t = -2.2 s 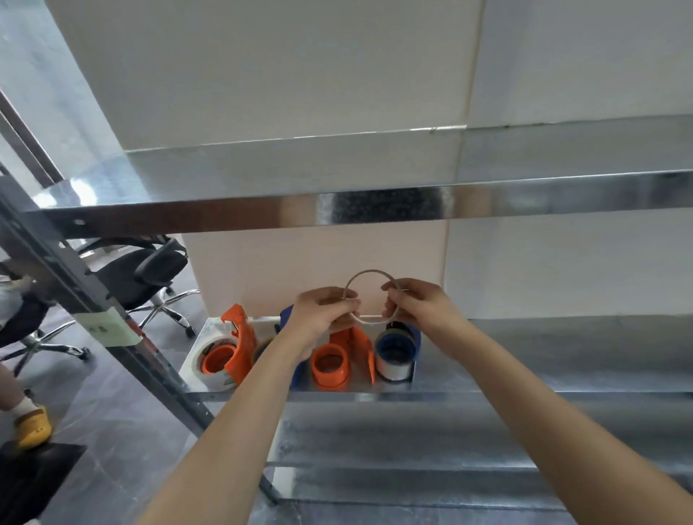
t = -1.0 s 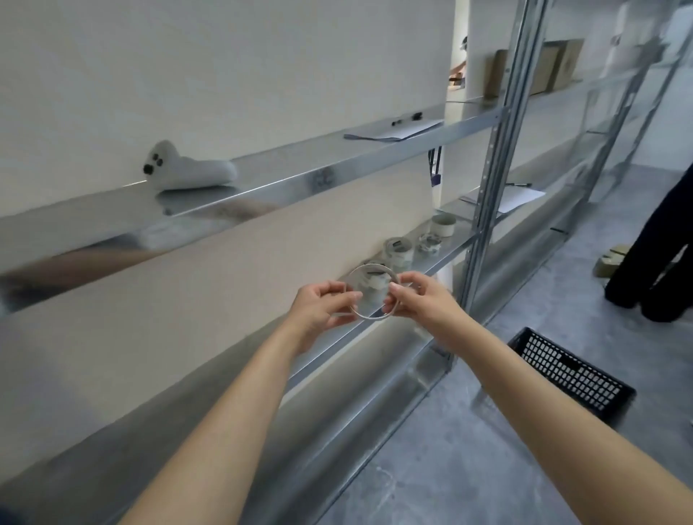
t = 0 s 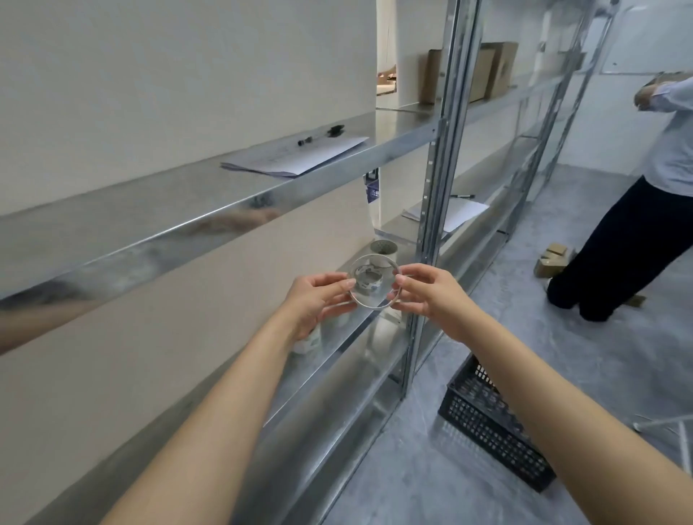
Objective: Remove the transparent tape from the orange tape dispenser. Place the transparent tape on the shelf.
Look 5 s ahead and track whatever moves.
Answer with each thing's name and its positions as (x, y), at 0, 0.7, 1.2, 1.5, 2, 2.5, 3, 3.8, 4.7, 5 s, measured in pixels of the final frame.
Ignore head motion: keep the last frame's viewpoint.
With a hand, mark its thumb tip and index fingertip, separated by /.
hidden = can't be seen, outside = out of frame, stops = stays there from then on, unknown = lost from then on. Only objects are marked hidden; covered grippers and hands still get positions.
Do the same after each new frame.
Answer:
thin, nearly empty transparent tape roll: (375, 281) (354, 250) (363, 254) (371, 272) (341, 288) (341, 288) (341, 288) hidden hidden hidden
full transparent tape roll with printed core: (330, 294) (330, 294) (330, 294) (329, 290) (314, 268) (320, 267) (322, 260) outside hidden hidden
left hand: (353, 285)/(353, 281) (340, 259)/(336, 254) (353, 299)/(312, 272) (347, 295)/(308, 279) (334, 273)/(301, 263) (338, 273)/(303, 264) (344, 266)/(298, 252) outside unknown
right hand: (395, 280)/(392, 277) (368, 250)/(366, 250) (374, 254)/(371, 254) (379, 270)/(379, 270) (356, 283)/(356, 285) (335, 249)/(329, 265) (339, 261)/(331, 257) outside unknown

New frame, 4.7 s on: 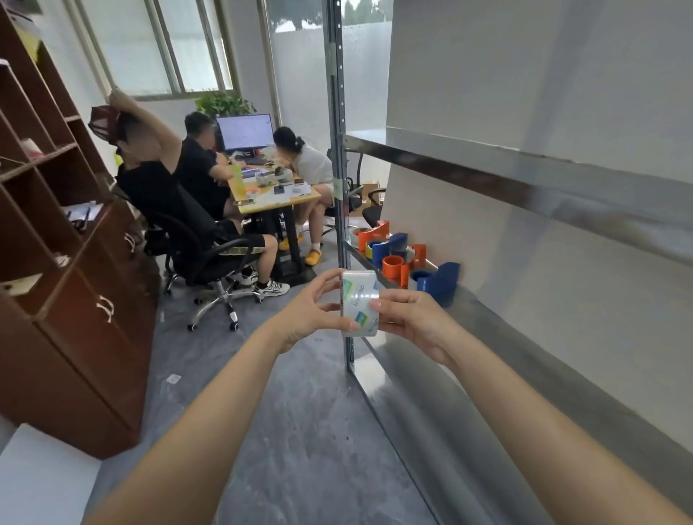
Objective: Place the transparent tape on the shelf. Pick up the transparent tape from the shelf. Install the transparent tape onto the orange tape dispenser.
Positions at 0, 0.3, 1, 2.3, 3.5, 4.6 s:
full transparent tape roll with printed core: (360, 303) (319, 270) (314, 236) (416, 219) (393, 268) (403, 259)
orange tape dispenser: (402, 266) (402, 266) (402, 266) (402, 266) (402, 266) (409, 240)
left hand: (358, 329)/(353, 275) (312, 292)/(310, 243) (304, 249)/(305, 215) (393, 218)/(415, 201) (393, 238)/(394, 247) (373, 238)/(383, 240)
right hand: (370, 305)/(363, 301) (323, 270)/(318, 267) (315, 231)/(312, 231) (403, 206)/(402, 206) (389, 258)/(387, 260) (399, 237)/(413, 244)

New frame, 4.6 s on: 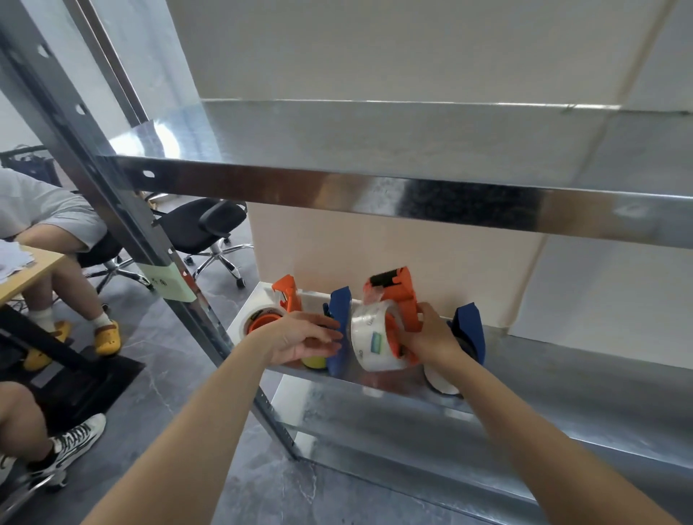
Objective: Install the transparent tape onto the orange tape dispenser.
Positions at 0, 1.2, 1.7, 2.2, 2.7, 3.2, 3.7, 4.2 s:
full transparent tape roll with printed core: (378, 336) (320, 349) (281, 360) (183, 397) (154, 431) (139, 433) (148, 429) (203, 396)
orange tape dispenser: (397, 314) (311, 298) (267, 303) (170, 331) (157, 336) (145, 328) (152, 323) (185, 317)
left hand: (332, 346)/(339, 331) (325, 305)/(334, 315) (277, 311)/(298, 327) (182, 337)/(220, 335) (149, 334)/(199, 338) (145, 325)/(192, 326) (153, 324)/(192, 311) (185, 317)/(214, 333)
right hand: (381, 320)/(401, 314) (333, 333)/(326, 319) (273, 305)/(279, 314) (148, 322)/(158, 327) outside/(13, 170) outside (4, 201)/(77, 145) (18, 117)/(102, 123)

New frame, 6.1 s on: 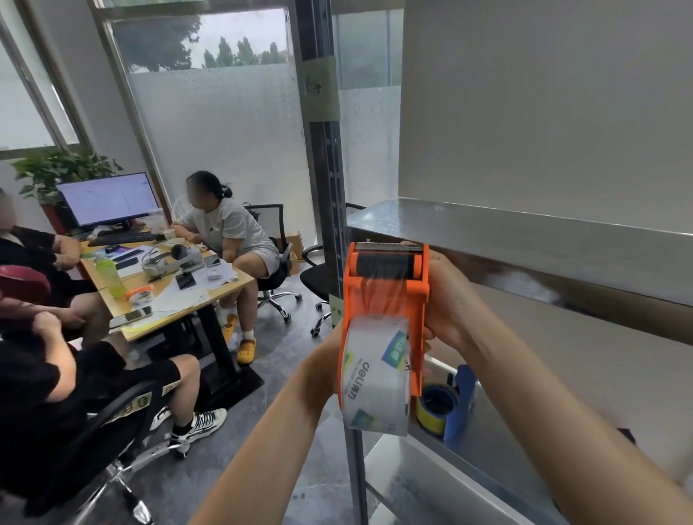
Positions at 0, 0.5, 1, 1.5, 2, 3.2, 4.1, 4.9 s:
full transparent tape roll with printed core: hidden (328, 348) (329, 331) (365, 289) (378, 281) (383, 301) (392, 307) (392, 294)
orange tape dispenser: hidden (338, 292) (344, 281) (387, 255) (402, 246) (416, 274) (419, 277) (406, 260)

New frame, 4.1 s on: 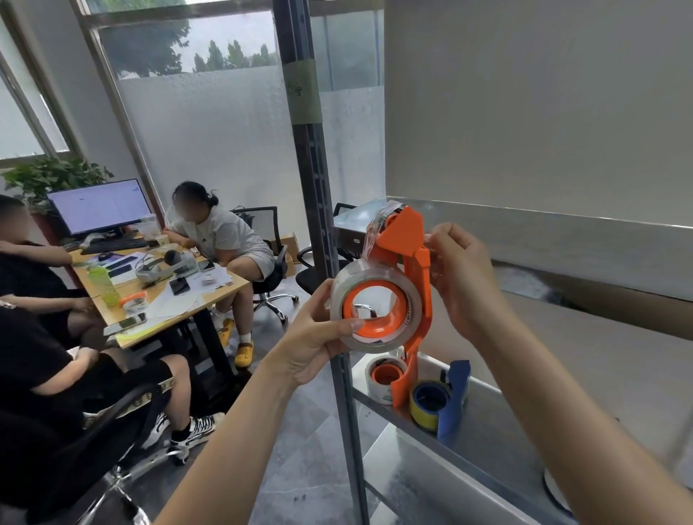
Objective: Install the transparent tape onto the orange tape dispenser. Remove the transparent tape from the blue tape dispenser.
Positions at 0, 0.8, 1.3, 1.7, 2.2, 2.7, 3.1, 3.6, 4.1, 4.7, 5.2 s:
full transparent tape roll with printed core: (376, 306) (375, 293) (372, 326) (419, 385) (515, 424) (500, 433) stops
orange tape dispenser: (401, 276) (388, 260) (387, 296) (435, 362) (534, 411) (517, 424) stops
thin whitish tape roll: (558, 490) (558, 490) (558, 490) (558, 490) (558, 490) (558, 490) (558, 490) (558, 490) (589, 478) (592, 487) (619, 447)
left hand: (367, 331)/(362, 286) (374, 306)/(375, 286) (372, 339)/(371, 317) (410, 386)/(409, 382) (504, 414)/(492, 423) (480, 439)/(479, 432) (481, 436)/(474, 433) (468, 430)/(466, 430) (601, 502)/(591, 458) (601, 518)/(581, 466) (646, 490)/(612, 415)
right hand: (422, 237)/(427, 245) (388, 248)/(386, 209) (392, 282)/(389, 260) (439, 345)/(441, 338) (554, 392)/(538, 389) (530, 412)/(520, 420) (530, 418)/(534, 436) (531, 415)/(536, 442) (600, 455)/(622, 435) (651, 499)/(647, 457) (667, 465)/(666, 452)

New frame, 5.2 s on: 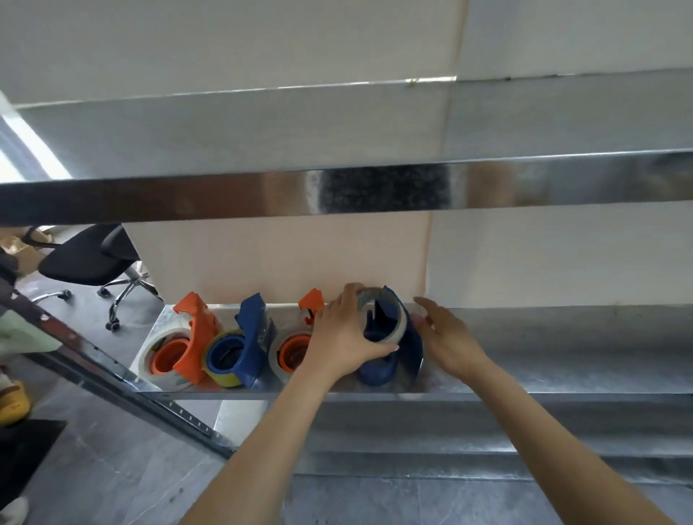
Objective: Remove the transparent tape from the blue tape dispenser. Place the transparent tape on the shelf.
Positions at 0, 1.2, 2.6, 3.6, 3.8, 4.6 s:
thin whitish tape roll: (379, 318) outside outside outside outside outside
left hand: (401, 344)/(370, 292) (629, 358)/(644, 318) outside outside outside outside
right hand: (412, 310)/(412, 297) outside outside outside outside outside

